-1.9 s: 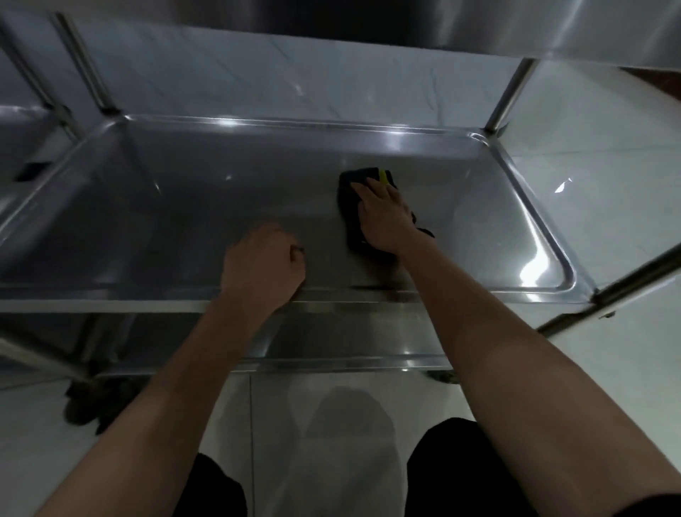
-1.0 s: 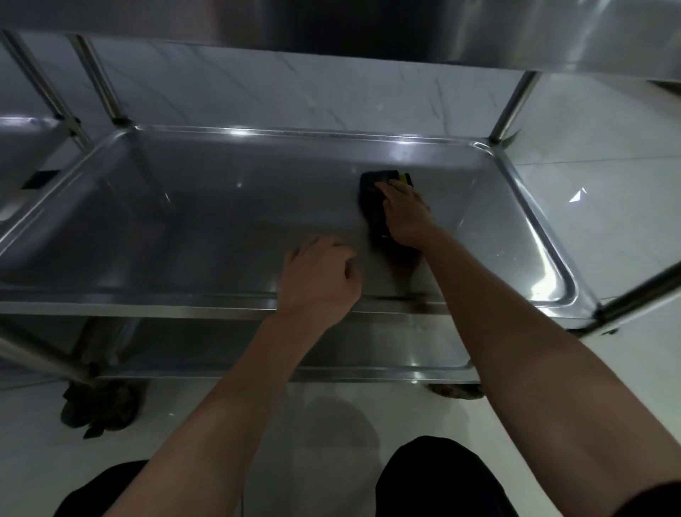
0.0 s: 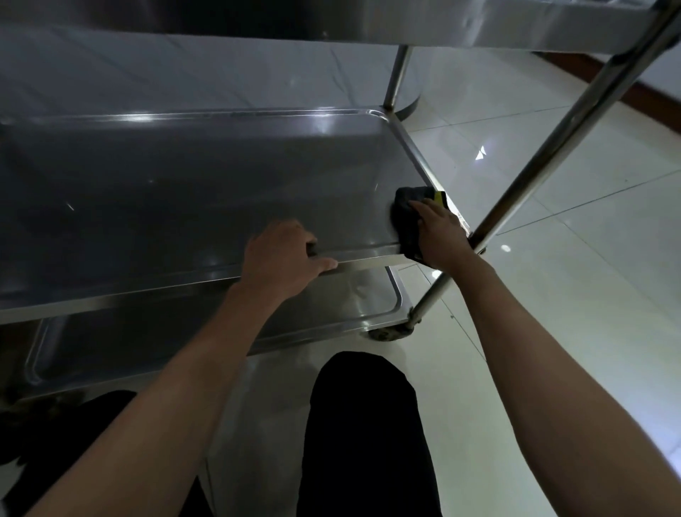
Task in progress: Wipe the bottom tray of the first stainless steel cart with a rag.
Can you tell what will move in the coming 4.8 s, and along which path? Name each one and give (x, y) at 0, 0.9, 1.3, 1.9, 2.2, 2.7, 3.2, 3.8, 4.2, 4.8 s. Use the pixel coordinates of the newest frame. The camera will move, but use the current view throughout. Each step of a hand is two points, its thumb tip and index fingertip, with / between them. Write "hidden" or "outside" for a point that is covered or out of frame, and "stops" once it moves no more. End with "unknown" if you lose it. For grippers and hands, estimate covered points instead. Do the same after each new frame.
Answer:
dark rag with yellow stripe: (418, 221) (312, 247) (304, 257) outside hidden hidden outside outside outside outside
left hand: (340, 260)/(314, 248) (263, 196)/(276, 215) (267, 224)/(272, 230) outside/(466, 38) unknown
right hand: (422, 224)/(414, 204) (287, 269)/(300, 237) (291, 274)/(297, 247) outside unknown

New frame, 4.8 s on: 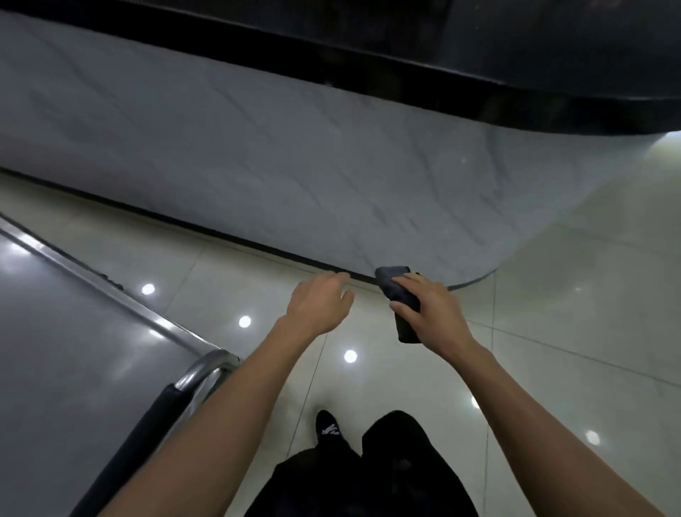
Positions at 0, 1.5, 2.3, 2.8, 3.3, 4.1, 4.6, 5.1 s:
dark rag with yellow stripe: (401, 300) (132, 202) (101, 239) (79, 239) (63, 239) (48, 250) (33, 268) (20, 295)
three-tier stainless steel cart: (80, 378) (80, 378) (80, 378) (80, 378) (49, 383) (50, 411) (36, 443) (28, 485)
left hand: (349, 288)/(344, 279) (108, 226)/(102, 235) (111, 260)/(108, 275) (93, 251)/(91, 267) (95, 239)/(68, 264) (83, 253)/(49, 284) (68, 271)/(29, 303) (53, 300)/(9, 331)
right hand: (392, 303)/(394, 279) (133, 206)/(119, 207) (105, 240)/(86, 254) (83, 239)/(59, 257) (85, 233)/(50, 253) (71, 249)/(33, 271) (53, 266)/(13, 291) (34, 295)/outside

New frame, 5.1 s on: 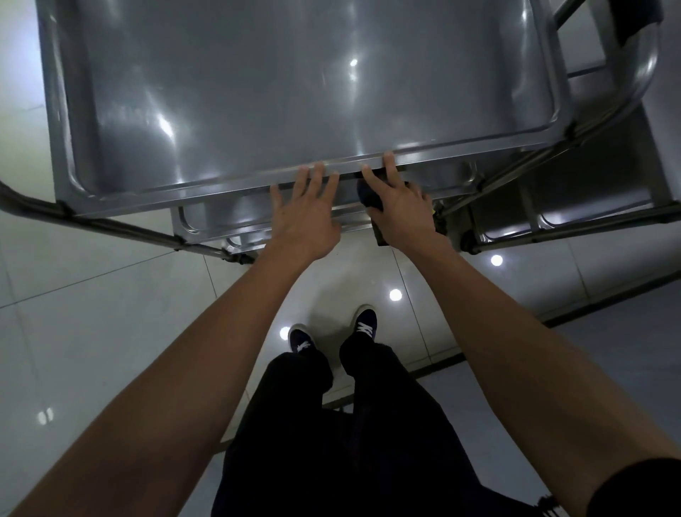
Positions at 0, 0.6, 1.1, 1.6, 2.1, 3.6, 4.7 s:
dark rag with yellow stripe: (379, 200) (357, 187) (318, 198) (293, 185) (296, 189) (199, 210) (367, 168)
three-tier stainless steel cart: (309, 107) (310, 132) stops
left hand: (335, 220)/(331, 170) (319, 189)/(315, 159) (291, 211)/(285, 191) (264, 214)/(259, 208) (266, 217)/(264, 216) (208, 251)/(208, 246) (320, 198)/(320, 195)
right hand: (371, 210)/(366, 166) (351, 190)/(354, 147) (315, 203)/(313, 182) (287, 188)/(285, 169) (292, 189)/(288, 169) (197, 214)/(183, 200) (367, 168)/(364, 152)

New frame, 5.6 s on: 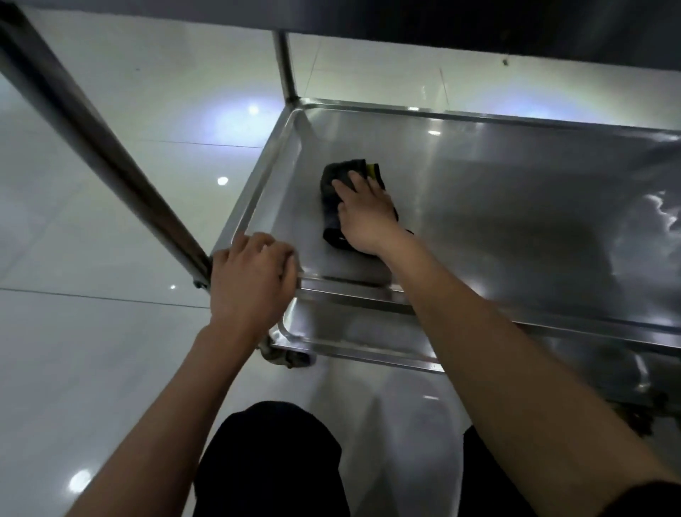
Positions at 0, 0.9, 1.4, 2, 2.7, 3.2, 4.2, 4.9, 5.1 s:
dark rag with yellow stripe: (353, 203) (393, 202) (575, 239) (549, 272) (317, 234) (257, 230) (563, 269) (557, 266) (559, 265)
left hand: (286, 257)/(285, 259) (360, 251)/(357, 251) (486, 270)/(478, 266) (469, 280)/(470, 266) (265, 279)/(261, 278) (244, 287)/(247, 283) (506, 286)/(496, 285) stops
right hand: (345, 204)/(337, 177) (389, 202)/(383, 179) (576, 234)/(571, 211) (555, 279)/(543, 249) (313, 242)/(302, 210) (258, 235)/(239, 210) (568, 274)/(559, 244) (564, 276)/(551, 245) (555, 270)/(553, 243)

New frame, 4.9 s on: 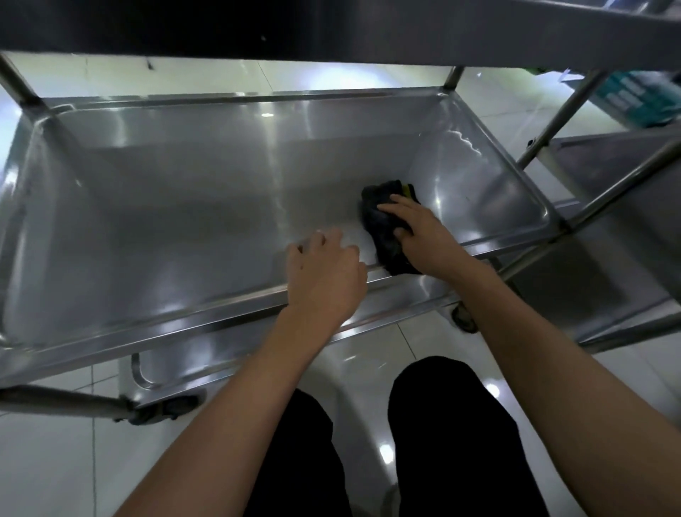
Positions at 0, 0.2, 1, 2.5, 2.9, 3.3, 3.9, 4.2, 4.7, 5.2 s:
dark rag with yellow stripe: (390, 224) (391, 223) (477, 202) (358, 197) (453, 186) (511, 184) (448, 171) (378, 174) (284, 196) (390, 171)
left hand: (356, 258)/(348, 261) (357, 257)/(349, 259) (456, 232)/(447, 225) (355, 240)/(344, 236) (446, 223)/(434, 210) (469, 219)/(459, 217) (389, 218)/(379, 220) (324, 228)/(315, 233) (287, 244)/(282, 246) (400, 219)/(389, 218)
right hand: (397, 231)/(381, 207) (389, 228)/(382, 205) (476, 204)/(469, 183) (360, 197)/(346, 178) (458, 183)/(447, 165) (513, 177)/(503, 161) (448, 165)/(439, 150) (377, 171)/(365, 153) (284, 197)/(265, 179) (393, 166)/(380, 152)

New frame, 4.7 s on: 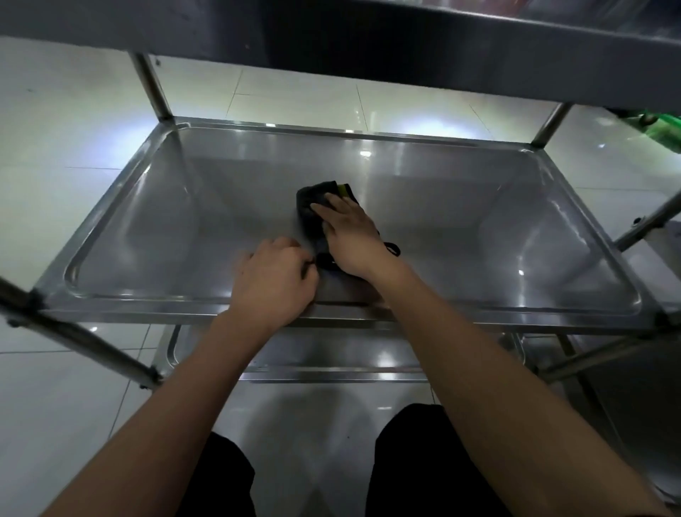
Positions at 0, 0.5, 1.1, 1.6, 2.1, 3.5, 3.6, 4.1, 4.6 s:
dark rag with yellow stripe: (327, 221) (444, 219) (568, 217) (602, 274) (548, 279) (174, 252) (176, 253) (161, 279) (177, 386)
left hand: (310, 264)/(308, 265) (434, 268)/(426, 264) (559, 288)/(499, 283) (555, 317)/(498, 282) (495, 297)/(470, 268) (121, 300)/(130, 293) (122, 300)/(131, 296) (121, 315)/(121, 303) (129, 388)/(127, 371)
right hand: (325, 221)/(314, 202) (447, 214)/(438, 198) (570, 213)/(562, 199) (608, 287)/(594, 259) (552, 282)/(541, 259) (153, 266)/(151, 235) (153, 268)/(152, 234) (156, 284)/(136, 256) (182, 403)/(166, 366)

